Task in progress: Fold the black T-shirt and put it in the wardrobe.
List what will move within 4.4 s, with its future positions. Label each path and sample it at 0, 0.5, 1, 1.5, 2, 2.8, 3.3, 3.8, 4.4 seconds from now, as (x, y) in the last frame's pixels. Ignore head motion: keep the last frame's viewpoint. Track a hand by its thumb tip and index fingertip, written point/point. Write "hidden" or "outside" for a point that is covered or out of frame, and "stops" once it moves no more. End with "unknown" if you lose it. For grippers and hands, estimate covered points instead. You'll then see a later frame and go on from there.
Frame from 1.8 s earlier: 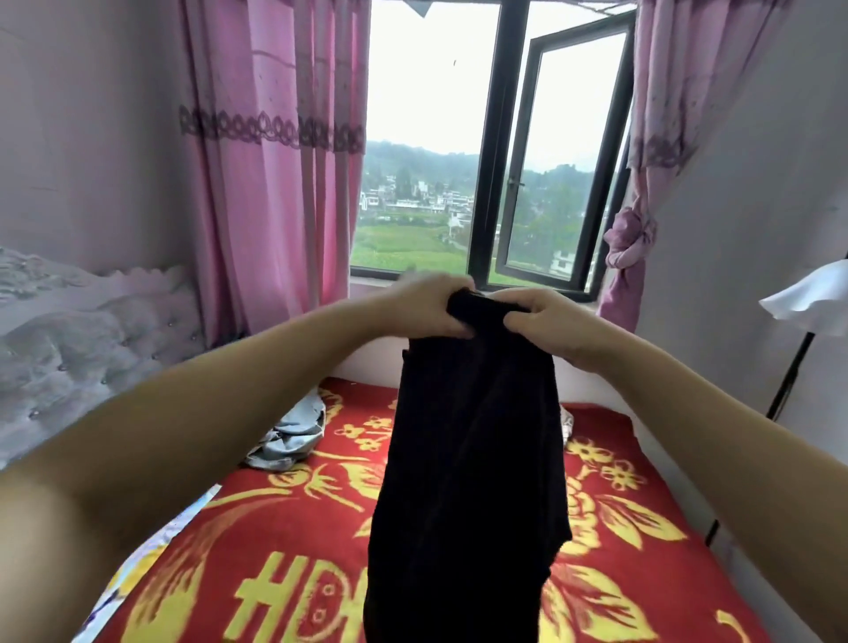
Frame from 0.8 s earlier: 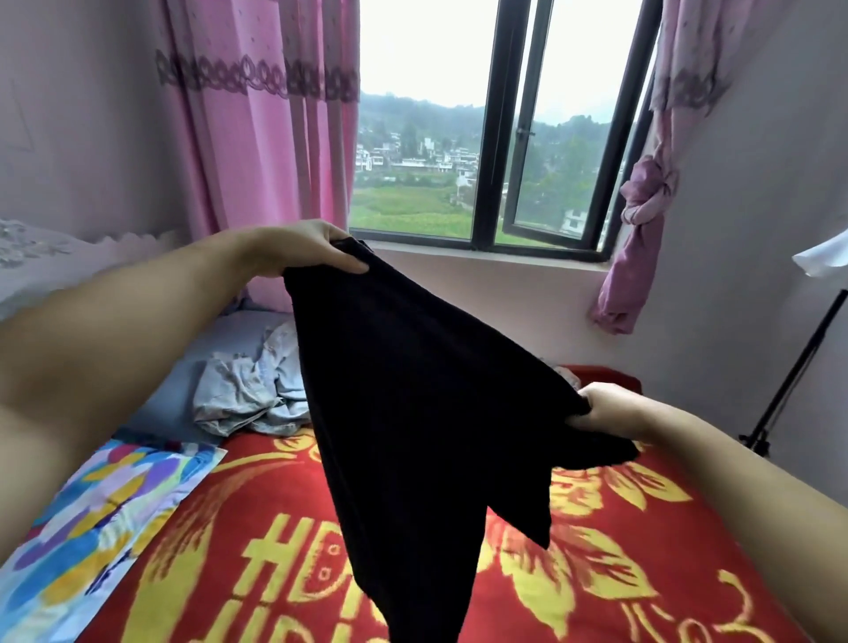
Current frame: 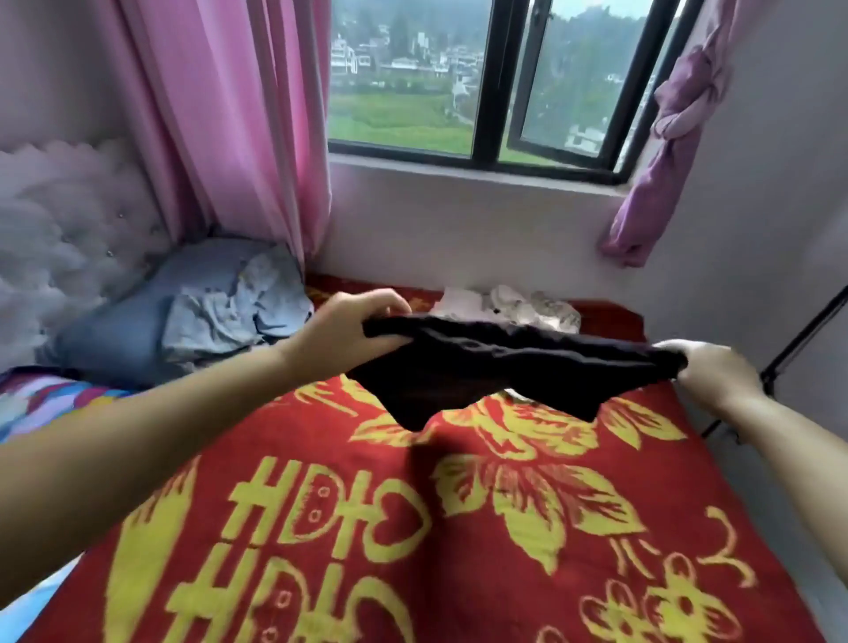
black T-shirt: (490, 365) (455, 596) (449, 599) (443, 585) (442, 572) (445, 520) (448, 515) (445, 589) (445, 576)
left hand: (406, 333)/(407, 317) outside outside outside outside (390, 577)/(380, 547) (394, 636)/(427, 593) (391, 623)/(399, 630) outside/(425, 610)
right hand: (676, 371)/(646, 347) outside outside outside/(462, 642) outside (486, 582)/(484, 553) (490, 637)/(454, 596) (497, 633)/(477, 631) outside/(462, 616)

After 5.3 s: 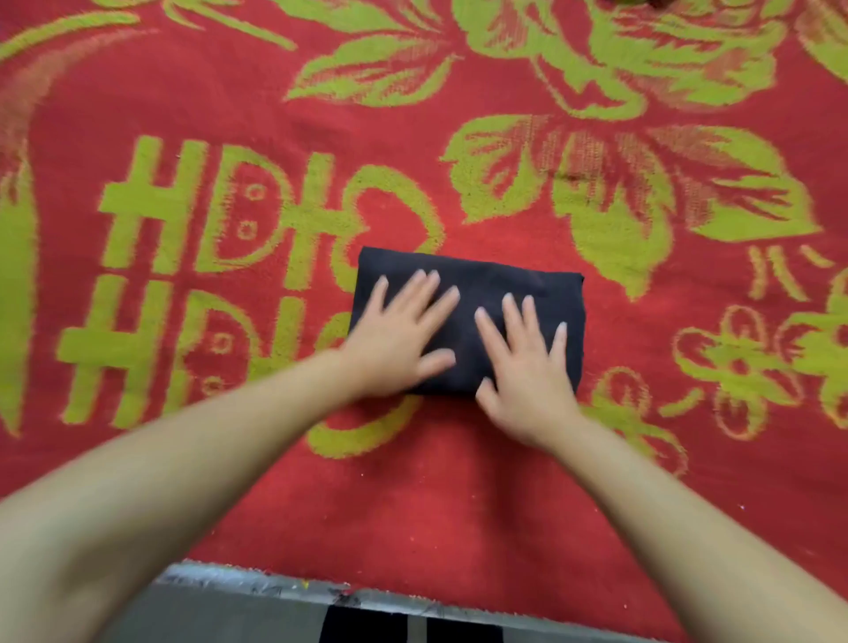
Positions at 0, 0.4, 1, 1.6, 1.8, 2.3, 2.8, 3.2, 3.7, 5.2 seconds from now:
black T-shirt: (468, 322) (466, 316) (498, 100) hidden hidden hidden hidden hidden outside outside
left hand: (445, 353)/(448, 285) (404, 365)/(449, 319) (342, 237)/outside unknown
right hand: (488, 382)/(484, 309) (502, 373)/(471, 314) (658, 133)/outside unknown

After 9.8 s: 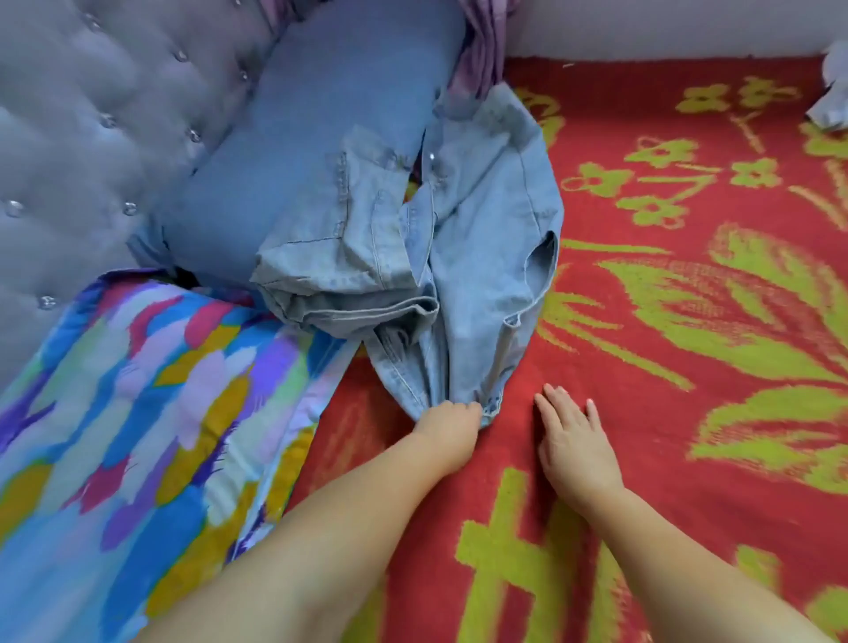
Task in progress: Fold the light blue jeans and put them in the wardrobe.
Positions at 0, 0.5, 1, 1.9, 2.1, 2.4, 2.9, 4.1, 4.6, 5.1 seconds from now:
left hand: (457, 424)/(464, 413) outside unknown
right hand: (543, 435)/(536, 391) outside/(359, 606) unknown

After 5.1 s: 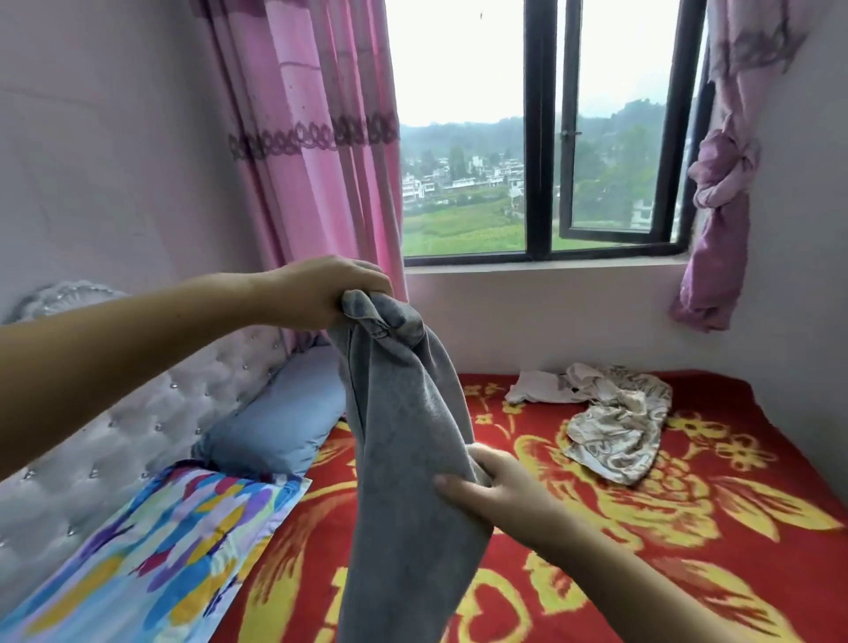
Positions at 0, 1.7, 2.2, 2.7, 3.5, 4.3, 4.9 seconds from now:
light blue denim garment: (408, 471) (454, 417) (495, 607) (493, 604) (512, 613) (513, 592) (515, 585)
left hand: (370, 319)/(386, 312) (394, 442)/(405, 433) outside outside outside outside/(573, 641) (580, 612)/(570, 618)
right hand: (432, 498)/(440, 491) (498, 462)/(506, 464) outside (507, 549)/(507, 545) (579, 555)/(578, 548) (553, 507)/(555, 507) (548, 500)/(550, 506)

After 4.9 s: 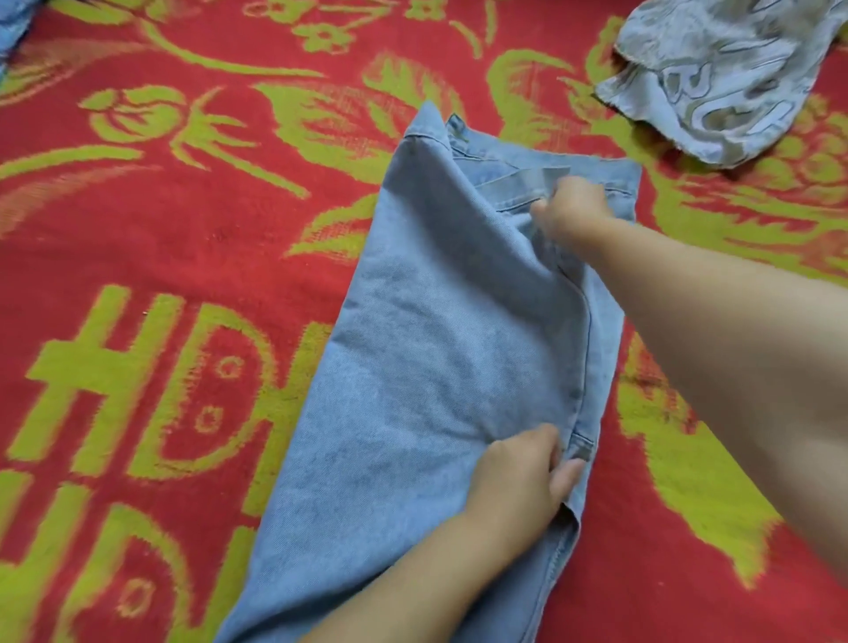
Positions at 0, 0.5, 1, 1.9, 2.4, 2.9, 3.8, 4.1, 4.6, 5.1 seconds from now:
light blue denim garment: (444, 371) (445, 370) (457, 374) (459, 487) (453, 490) (446, 511) (447, 539) (449, 502) (448, 500) (444, 534)
left hand: (583, 445)/(555, 456) (580, 449)/(551, 464) (584, 472)/(591, 450) outside outside outside outside/(372, 636) outside/(391, 613) outside (306, 491)/(311, 477)
right hand: (545, 200)/(548, 211) (595, 131)/(620, 147) (614, 210)/(637, 205) outside outside outside outside outside outside (556, 531)/(549, 509)

